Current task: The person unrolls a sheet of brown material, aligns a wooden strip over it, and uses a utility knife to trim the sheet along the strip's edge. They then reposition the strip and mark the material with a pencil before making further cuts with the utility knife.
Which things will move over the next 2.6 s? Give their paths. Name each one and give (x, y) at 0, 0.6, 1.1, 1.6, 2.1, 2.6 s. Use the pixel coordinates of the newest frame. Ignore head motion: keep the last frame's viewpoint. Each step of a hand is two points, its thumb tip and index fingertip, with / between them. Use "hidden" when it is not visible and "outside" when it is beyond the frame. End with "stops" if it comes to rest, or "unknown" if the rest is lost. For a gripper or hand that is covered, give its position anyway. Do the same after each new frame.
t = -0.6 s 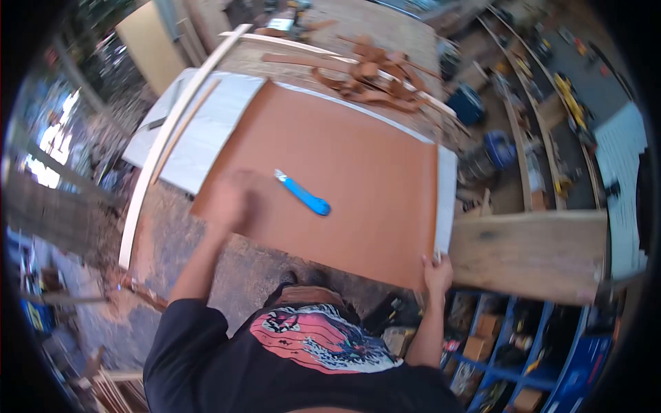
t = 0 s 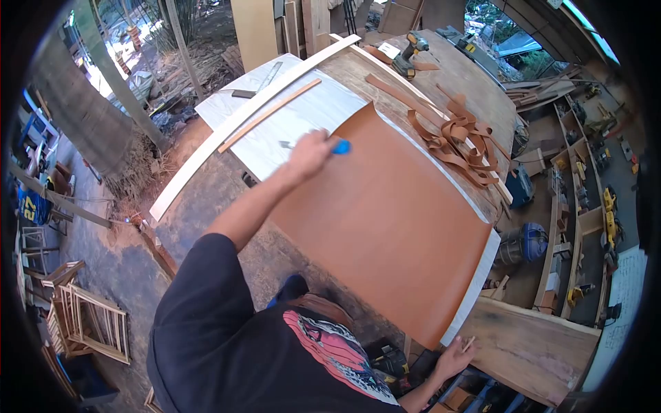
blue utility knife: (322, 147) (275, 133) stops
long wide pale wooden strip: (231, 123) (297, 72) (287, 46) (370, 239) (506, 292) (534, 247)
short pencil: (469, 344) (458, 328) (475, 338) (486, 326) (477, 330) (519, 293)
left hand: (329, 156)/(337, 143) (251, 118)/(239, 113) (232, 105)/(222, 103) (381, 175)/(357, 180) (455, 232)/(439, 226) (484, 278)/(483, 263)
right hand: (459, 338)/(471, 341) (453, 318)/(465, 322) (473, 330)/(482, 331) (479, 327)/(490, 317) (471, 334)/(483, 312) (515, 297)/(518, 282)

